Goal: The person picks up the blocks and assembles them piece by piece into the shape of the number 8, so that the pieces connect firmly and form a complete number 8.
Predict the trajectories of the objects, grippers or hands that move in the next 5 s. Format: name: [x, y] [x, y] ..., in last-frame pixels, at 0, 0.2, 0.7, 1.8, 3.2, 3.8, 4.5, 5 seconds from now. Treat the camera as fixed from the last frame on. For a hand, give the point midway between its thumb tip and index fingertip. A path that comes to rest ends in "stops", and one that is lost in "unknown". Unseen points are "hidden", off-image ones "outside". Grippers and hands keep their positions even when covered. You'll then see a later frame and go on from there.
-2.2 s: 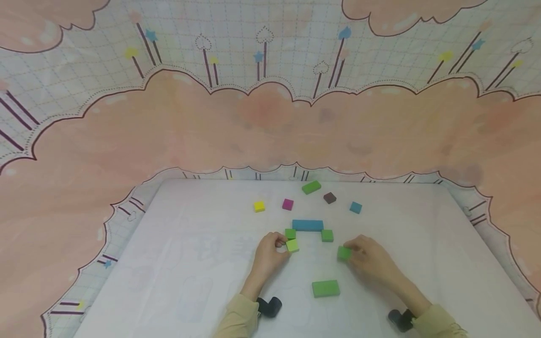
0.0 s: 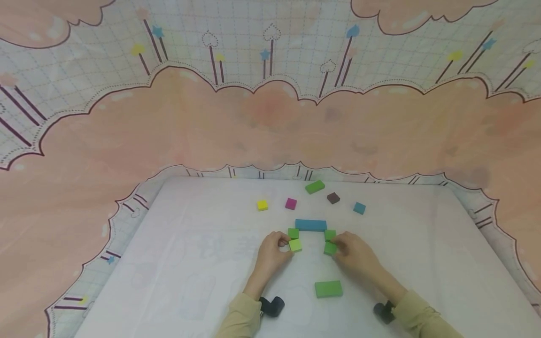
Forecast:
left hand: [285, 247] [285, 247] [285, 247] [284, 249] [314, 280] [319, 287] stops

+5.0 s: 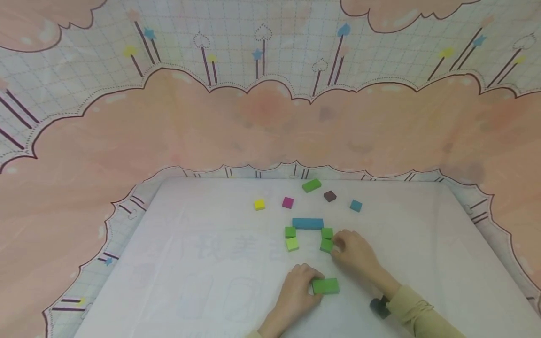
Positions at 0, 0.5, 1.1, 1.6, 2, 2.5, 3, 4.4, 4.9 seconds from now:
green rectangular block: [325, 285] [321, 281] [316, 271] [312, 264] [311, 261] [311, 257] stops
left hand: [315, 287] [312, 282] [306, 271] [302, 264] [302, 261] [301, 256] [301, 253] [298, 250] [290, 239]

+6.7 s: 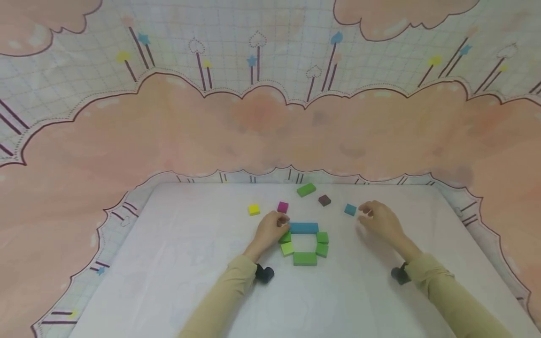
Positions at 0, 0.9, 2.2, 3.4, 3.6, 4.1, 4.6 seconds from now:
small blue cube block: [350, 209] [351, 209] [347, 209] [331, 213] [327, 214] [321, 216] [319, 218]
right hand: [353, 213] [346, 207] [344, 208] [327, 213] [323, 213] [317, 216] [315, 218]

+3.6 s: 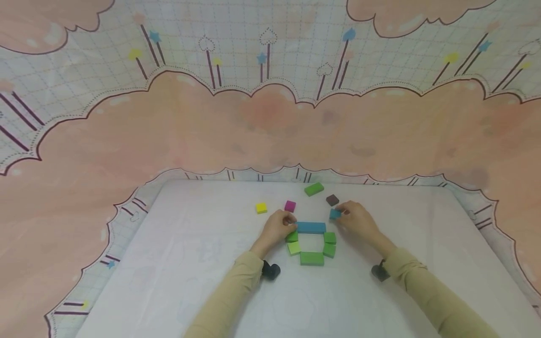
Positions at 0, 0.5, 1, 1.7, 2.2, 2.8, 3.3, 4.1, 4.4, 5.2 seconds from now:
left hand: [290, 224] [290, 224] [290, 224] [290, 224] [290, 222] [283, 217] [281, 206] stops

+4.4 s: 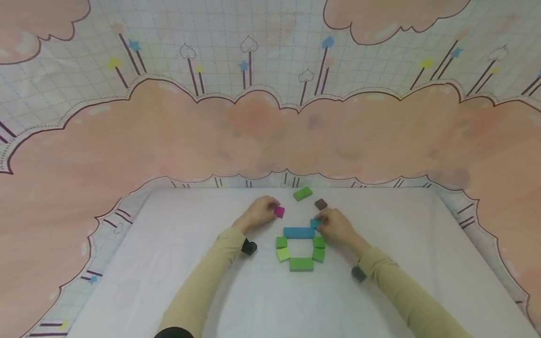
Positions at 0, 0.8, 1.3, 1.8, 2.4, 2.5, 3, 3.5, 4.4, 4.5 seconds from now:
small magenta cube block: [279, 211] [279, 213] [281, 214] [281, 219] stops
left hand: [272, 210] [272, 211] [274, 214] [274, 219] [275, 222] stops

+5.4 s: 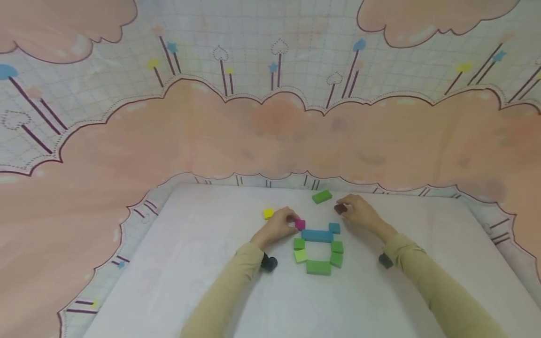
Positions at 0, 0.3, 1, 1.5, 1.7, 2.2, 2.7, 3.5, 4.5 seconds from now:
small brown cube block: [340, 208] [340, 208] [340, 208] [340, 210] [339, 211] [334, 213] [332, 216] stops

